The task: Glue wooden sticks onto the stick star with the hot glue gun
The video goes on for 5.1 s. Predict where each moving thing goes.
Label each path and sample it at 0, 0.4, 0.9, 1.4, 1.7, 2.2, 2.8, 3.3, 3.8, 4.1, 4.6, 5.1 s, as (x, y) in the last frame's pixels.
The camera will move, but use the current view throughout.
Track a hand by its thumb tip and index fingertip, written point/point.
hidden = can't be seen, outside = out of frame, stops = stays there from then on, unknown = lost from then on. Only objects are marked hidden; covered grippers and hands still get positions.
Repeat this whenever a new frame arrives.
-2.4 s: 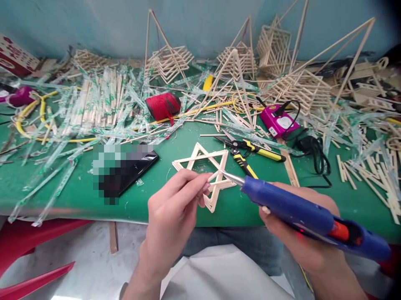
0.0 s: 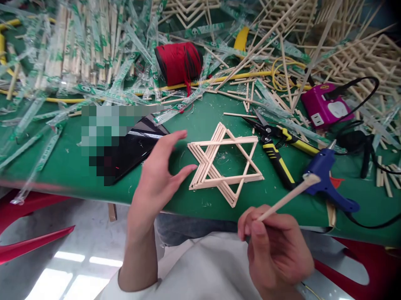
six-pointed stick star: (224, 164) (223, 165) (221, 176) (220, 175) (221, 174) (222, 173) (221, 173) (222, 173) stops
short wooden stick: (283, 201) (249, 200) (255, 221) (214, 191) (214, 190) (214, 189) (215, 188) stops
left hand: (196, 165)/(188, 134) (196, 165)/(197, 142) (196, 181)/(192, 160) (208, 190)/(206, 165) (209, 185)/(208, 176) (209, 184)/(210, 175) (209, 181)/(208, 178) (208, 181)/(208, 177) (207, 179)/(206, 178) stops
right hand: (255, 222)/(257, 224) (242, 224)/(242, 226) (252, 235)/(254, 234) (244, 209)/(242, 215) (241, 209)/(240, 215) (238, 207)/(239, 213) (239, 207)/(238, 212) (241, 209)/(240, 205) (241, 208)/(238, 209) (241, 208)/(239, 209) (242, 207)/(240, 209) (241, 207)/(241, 206)

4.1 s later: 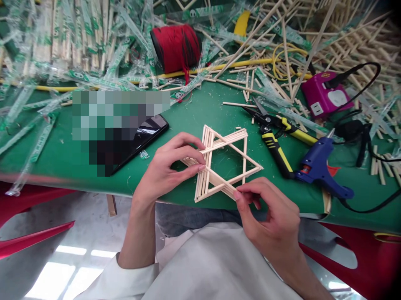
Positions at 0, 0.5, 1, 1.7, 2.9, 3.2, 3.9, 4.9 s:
six-pointed stick star: (221, 163) (222, 161) (223, 159) (223, 161) (222, 161) (222, 161) (224, 164) (214, 136)
left hand: (206, 167)/(205, 167) (205, 166)/(204, 166) (205, 165)/(206, 167) (202, 168)/(207, 155) (205, 166)/(207, 155) (206, 166)/(208, 156) (193, 167)/(178, 141) (192, 157)/(189, 139)
right hand: (240, 195)/(238, 195) (241, 194)/(239, 196) (240, 194)/(240, 193) (240, 194)/(240, 194) (241, 193)/(241, 196) (239, 192)/(240, 195) (251, 196)/(257, 183) (244, 160)/(242, 141)

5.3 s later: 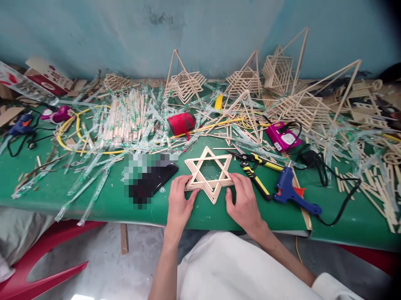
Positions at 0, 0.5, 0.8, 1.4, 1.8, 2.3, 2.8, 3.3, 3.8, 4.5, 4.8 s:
six-pointed stick star: (209, 172) (211, 174) (209, 173) (212, 176) (211, 181) stops
long wooden stick: hidden hidden hidden hidden hidden (185, 144) (176, 126) (209, 185) (176, 154) (168, 152) (164, 150)
left hand: (197, 186)/(194, 177) (197, 185)/(193, 177) (191, 184)/(189, 179) (185, 181)/(192, 173) (195, 148)/(198, 148) (182, 146)/(184, 149) (172, 137)/(171, 138) (199, 192)/(207, 190) (173, 162)/(174, 160) (230, 138)/(230, 142) (233, 135)/(229, 138)
right hand: (231, 188)/(228, 174) (231, 192)/(230, 175) (228, 195)/(226, 177) (234, 197)/(226, 188) (230, 206)/(219, 205) (233, 203)/(223, 205) (235, 201)/(227, 204) (240, 194)/(249, 175) (255, 189)/(252, 182) (251, 180)/(253, 160) (251, 173)/(254, 154)

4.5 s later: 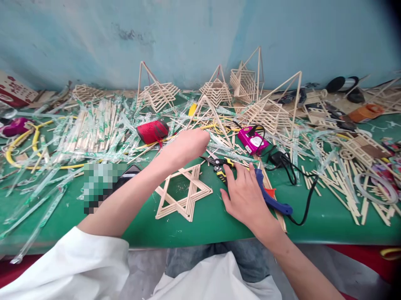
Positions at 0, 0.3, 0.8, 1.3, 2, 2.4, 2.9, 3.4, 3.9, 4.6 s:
blue hot glue gun: (263, 188) (263, 188) (263, 188) (261, 195) (285, 190) (256, 183) stops
short wooden stick: hidden hidden hidden hidden (257, 160) (230, 163) (206, 152) (194, 164) (186, 183) (182, 202)
left hand: (200, 145)/(202, 149) (202, 142)/(200, 145) (200, 145)/(200, 148) (218, 177)/(222, 169) (239, 155)/(241, 159) (236, 172)/(230, 167) (216, 159)/(210, 158) (204, 173)/(204, 174) (177, 186)/(186, 185) (165, 211)/(163, 204)
right hand: (224, 186)/(225, 165) (224, 180)/(227, 159) (227, 186)/(229, 167) (259, 205)/(266, 187) (288, 204)/(291, 188) (260, 193)/(262, 182) (260, 192)/(263, 178) (214, 190)/(210, 185) (207, 184)/(205, 187) (204, 192)/(200, 195)

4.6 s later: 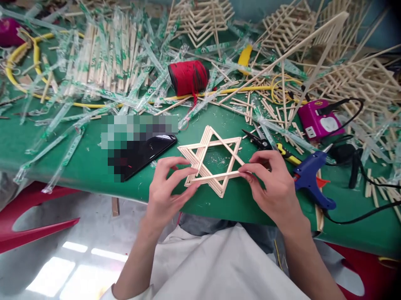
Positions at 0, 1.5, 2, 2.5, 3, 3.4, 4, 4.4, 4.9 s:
short wooden stick: (218, 176) (219, 174) (219, 174) (218, 174) (218, 175) (234, 199) (257, 223) (294, 204) (282, 195)
left hand: (196, 180)/(198, 173) (196, 177)/(194, 176) (196, 176)/(195, 179) (196, 177)/(196, 178) (195, 178)/(193, 182) (215, 200)/(212, 204) (257, 236)/(249, 243) (308, 225)/(300, 209) (306, 201)/(278, 205)
right hand: (246, 171)/(241, 172) (243, 171)/(240, 169) (242, 170)/(239, 170) (242, 170)/(238, 170) (241, 171)/(239, 170) (233, 198)/(225, 194) (249, 241)/(257, 237) (292, 210)/(285, 216) (277, 203)/(273, 203)

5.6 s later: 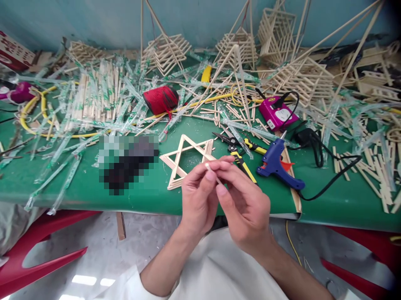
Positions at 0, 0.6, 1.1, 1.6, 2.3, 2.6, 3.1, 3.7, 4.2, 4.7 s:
short wooden stick: (214, 175) (179, 191) (213, 192) (200, 182) (190, 176) (190, 176) (189, 176) (189, 176) (184, 182) (199, 204)
left hand: (214, 170)/(219, 169) (185, 195)/(188, 193) (187, 199)/(172, 181) (176, 189)/(174, 190) (170, 185)/(171, 184) (172, 183)/(172, 183) (175, 180)/(173, 182) (176, 180)/(173, 182) (174, 185)/(169, 188) (188, 212)/(184, 217)
right hand: (221, 188)/(212, 173) (200, 205)/(194, 185) (192, 197)/(185, 197) (201, 187)/(195, 182) (209, 171)/(203, 172) (208, 170)/(202, 170) (208, 169)/(200, 171) (208, 169)/(200, 171) (201, 177)/(192, 179) (193, 209)/(198, 223)

